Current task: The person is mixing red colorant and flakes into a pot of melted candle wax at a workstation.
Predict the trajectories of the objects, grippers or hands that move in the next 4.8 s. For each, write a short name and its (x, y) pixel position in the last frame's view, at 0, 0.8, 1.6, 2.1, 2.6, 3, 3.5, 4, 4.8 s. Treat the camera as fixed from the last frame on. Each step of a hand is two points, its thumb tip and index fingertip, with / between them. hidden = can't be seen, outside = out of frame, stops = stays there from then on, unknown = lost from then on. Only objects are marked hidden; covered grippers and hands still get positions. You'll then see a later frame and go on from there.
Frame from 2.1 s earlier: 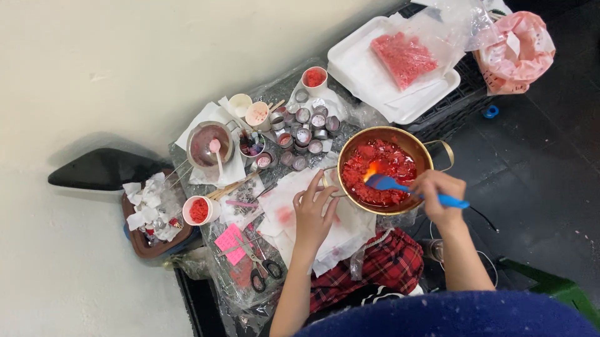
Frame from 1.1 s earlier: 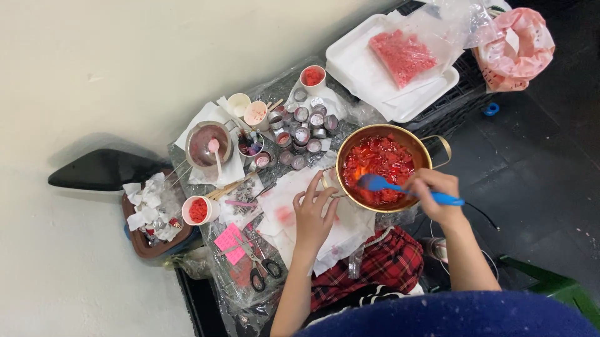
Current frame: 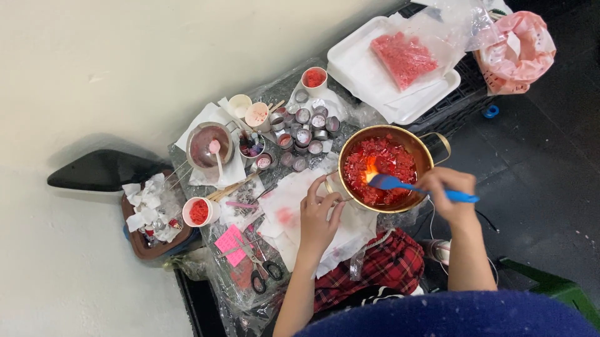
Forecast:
blue silicone spatula: (420, 190) (427, 176) (446, 187) (420, 195) (415, 181) (439, 167) (441, 165) (427, 152) (415, 171)
left hand: (343, 205)/(339, 200) (343, 203)/(339, 199) (343, 202)/(338, 199) (342, 203)/(339, 198) (342, 202)/(339, 197) (346, 204)/(340, 195) (359, 214)/(352, 208) stops
right hand: (424, 179)/(418, 185) (431, 170)/(426, 174) (447, 180)/(447, 181) (426, 184)/(422, 188) (413, 180)/(409, 178) (446, 158)/(450, 154) (445, 156)/(449, 165) (435, 142)/(439, 151) (419, 184)/(414, 180)

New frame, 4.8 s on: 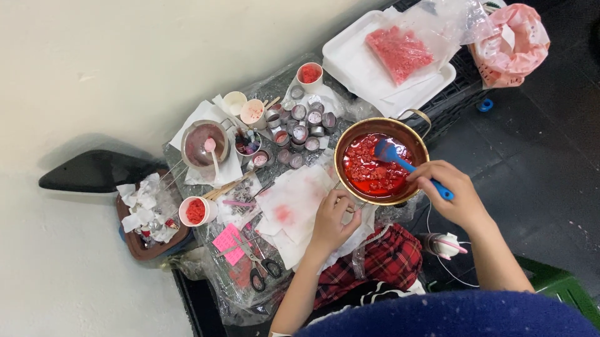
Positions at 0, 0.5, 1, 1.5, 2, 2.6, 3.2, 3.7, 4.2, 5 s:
blue silicone spatula: (412, 169) (426, 160) (419, 140) (412, 134) (418, 132) (426, 138) (434, 151) (433, 166) (417, 180) (406, 181)
right hand: (417, 183)/(412, 178) (434, 171)/(439, 170) (430, 146)/(426, 137) (425, 137)/(416, 126) (439, 140)/(423, 130) (443, 151)/(428, 137) (448, 161)/(436, 147) (436, 160)/(435, 155) (426, 165)/(424, 169) (432, 189)/(426, 186)

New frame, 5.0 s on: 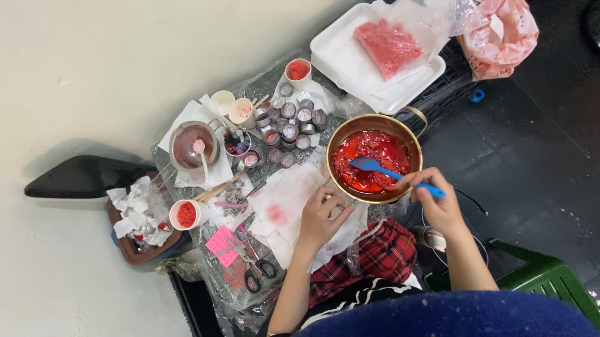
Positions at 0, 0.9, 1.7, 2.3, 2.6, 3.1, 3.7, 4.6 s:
blue silicone spatula: (397, 176) (420, 180) (418, 167) (414, 164) (416, 168) (401, 176) (407, 171) (418, 181)
right hand: (422, 183)/(416, 181) (447, 169)/(437, 185) (451, 159)/(437, 173) (446, 153)/(432, 170) (453, 156)/(433, 173) (428, 165)/(421, 178) (445, 162)/(432, 178) (446, 168)/(435, 186)

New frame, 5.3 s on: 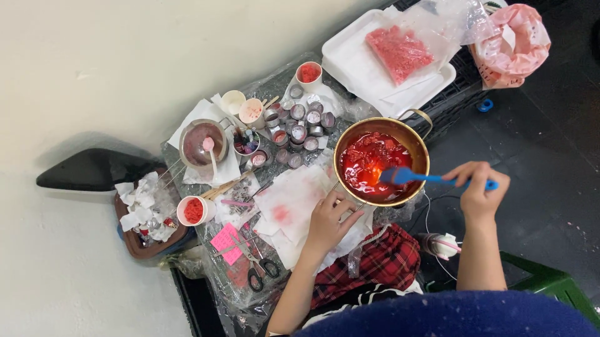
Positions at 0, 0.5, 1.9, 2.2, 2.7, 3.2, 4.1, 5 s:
blue silicone spatula: (436, 180) (417, 178) (436, 186) (422, 189) (419, 176) (429, 183) (423, 171) (421, 182)
right hand: (473, 166)/(456, 185) (447, 170)/(438, 184) (446, 169)/(441, 185) (431, 180)/(426, 190) (436, 166)/(430, 174) (442, 173)/(435, 184) (446, 162)/(438, 174) (440, 169)/(433, 185)

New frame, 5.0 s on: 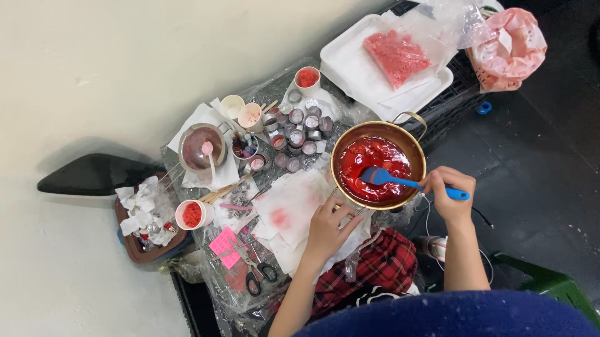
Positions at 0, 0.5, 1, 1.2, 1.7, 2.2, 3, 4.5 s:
blue silicone spatula: (414, 184) (414, 186) (420, 178) (430, 188) (434, 181) (421, 190) (428, 181) (412, 175)
left hand: (361, 220)/(352, 216) (361, 220)/(352, 217) (360, 218)/(351, 215) (360, 218)/(352, 214) (361, 219)/(352, 215) (355, 214)/(344, 211) stops
right hand: (433, 171)/(427, 187) (432, 172)/(425, 187) (445, 167)/(435, 181) (445, 176)/(439, 193) (467, 166)/(450, 185) (435, 179)/(429, 188) (447, 164)/(438, 182) (430, 167)/(425, 177)

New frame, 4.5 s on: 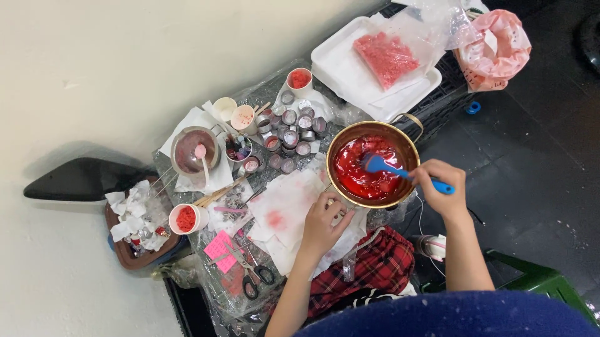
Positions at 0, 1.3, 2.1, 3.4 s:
blue silicone spatula: (408, 174) (411, 172) (431, 159) (378, 120)
right hand: (426, 166)/(420, 176) (433, 161)/(423, 175) (437, 157)/(447, 151) (378, 115)/(383, 108)

